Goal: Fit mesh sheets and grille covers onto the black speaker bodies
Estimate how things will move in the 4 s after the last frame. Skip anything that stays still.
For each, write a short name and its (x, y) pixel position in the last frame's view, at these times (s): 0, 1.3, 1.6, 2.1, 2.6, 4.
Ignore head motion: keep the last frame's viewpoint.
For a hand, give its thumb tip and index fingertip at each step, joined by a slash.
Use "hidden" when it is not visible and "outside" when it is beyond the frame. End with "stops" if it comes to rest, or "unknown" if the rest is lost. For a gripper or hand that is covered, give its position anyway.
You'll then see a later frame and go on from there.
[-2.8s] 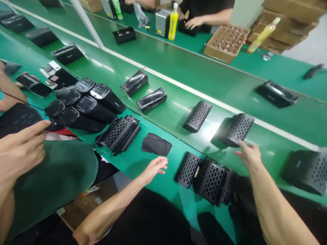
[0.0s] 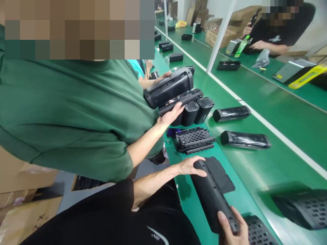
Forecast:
black speaker body: (214, 197) (221, 212) outside hidden hidden outside
black perforated grille cover: (256, 229) (256, 229) (256, 229) (256, 229) (256, 229) (241, 213)
left hand: (205, 174)/(207, 161) (211, 185)/(211, 185) outside/(256, 243) unknown
right hand: (221, 210)/(230, 209) (229, 243)/(243, 242) outside unknown

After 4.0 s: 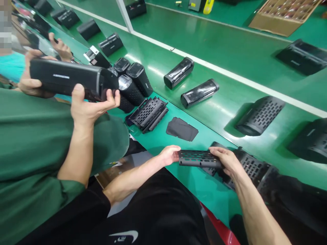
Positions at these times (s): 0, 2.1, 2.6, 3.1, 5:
black perforated grille cover: (199, 159) (175, 159) (175, 159) (175, 159) (224, 193)
black mesh sheet: hidden (233, 153) (192, 163) (180, 163) (222, 190)
left hand: (87, 84)/(119, 102) (146, 107)/(156, 114) (196, 156)/(199, 155) (67, 104)/(109, 106) (117, 120)/(134, 115)
right hand: (210, 151)/(208, 149) (247, 160)/(243, 156) (214, 168)/(209, 162) (190, 164)/(194, 166) (238, 194)/(238, 192)

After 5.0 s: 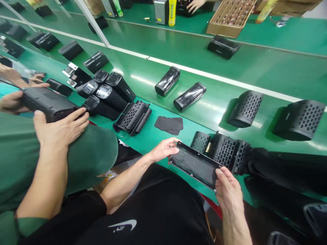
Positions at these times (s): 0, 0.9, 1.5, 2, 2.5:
black perforated grille cover: (196, 165) (196, 162) (196, 161) (196, 158) (196, 157)
black mesh sheet: (196, 165) (196, 162) (196, 161) (196, 158) (196, 156)
left hand: (95, 120)/(114, 117) (172, 137)/(172, 133) (180, 153)/(183, 142) (156, 133)/(155, 119) (74, 103)/(96, 111)
right hand: (215, 168)/(218, 168) (216, 163)/(219, 164) (213, 161)/(216, 162) (215, 159)/(215, 158) (215, 158)/(216, 158)

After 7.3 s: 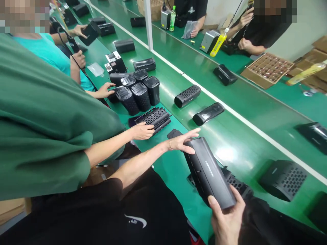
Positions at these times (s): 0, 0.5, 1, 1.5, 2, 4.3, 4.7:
black speaker with white logo: (209, 174) (218, 175) (214, 190) (212, 193) (206, 199) (256, 140) (256, 150)
black perforated grille cover: hidden (210, 167) (210, 167) (210, 167) (210, 167) (210, 167) (194, 164)
left hand: (196, 155)/(202, 135) (199, 154)/(191, 139) (195, 161)/(199, 167) (189, 178)/(192, 157) (186, 182)/(190, 162) (191, 163)/(192, 167) (185, 166)/(184, 171)
right hand: (209, 194)/(230, 187) (203, 186)/(229, 182) (235, 208)/(243, 182) (220, 217)/(231, 200) (218, 219)/(221, 204) (258, 144)/(254, 145) unknown

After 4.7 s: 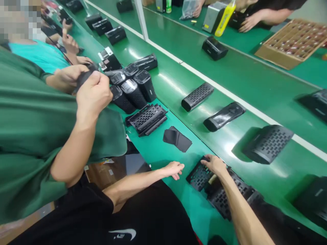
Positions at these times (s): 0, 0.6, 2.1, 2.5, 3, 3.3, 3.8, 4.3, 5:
black perforated grille cover: (189, 166) (173, 162) (180, 165) (180, 165) (180, 165) (180, 165) (180, 165) (178, 164) (187, 175)
black mesh sheet: hidden hidden (186, 138) (243, 156) (188, 167) (182, 165) (181, 165) (177, 163) (186, 174)

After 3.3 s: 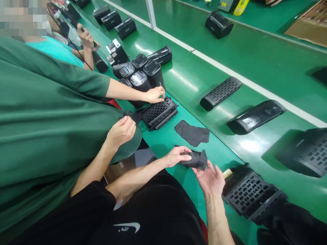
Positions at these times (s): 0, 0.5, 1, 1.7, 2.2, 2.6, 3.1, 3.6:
black perforated grille cover: (189, 159) (189, 159) (187, 159) (198, 170) (199, 172) (198, 170) stops
black mesh sheet: (194, 159) (192, 159) (187, 158) (198, 169) (200, 171) (199, 170) stops
left hand: (130, 119)/(131, 128) (176, 147)/(175, 144) (178, 147)/(177, 147) (186, 151)/(185, 148) (187, 157)/(187, 149) (187, 155)/(188, 149) stops
right hand: (215, 163)/(207, 161) (199, 159)/(199, 161) (199, 154)/(203, 155) (215, 172)/(218, 169) (216, 179)/(221, 174) stops

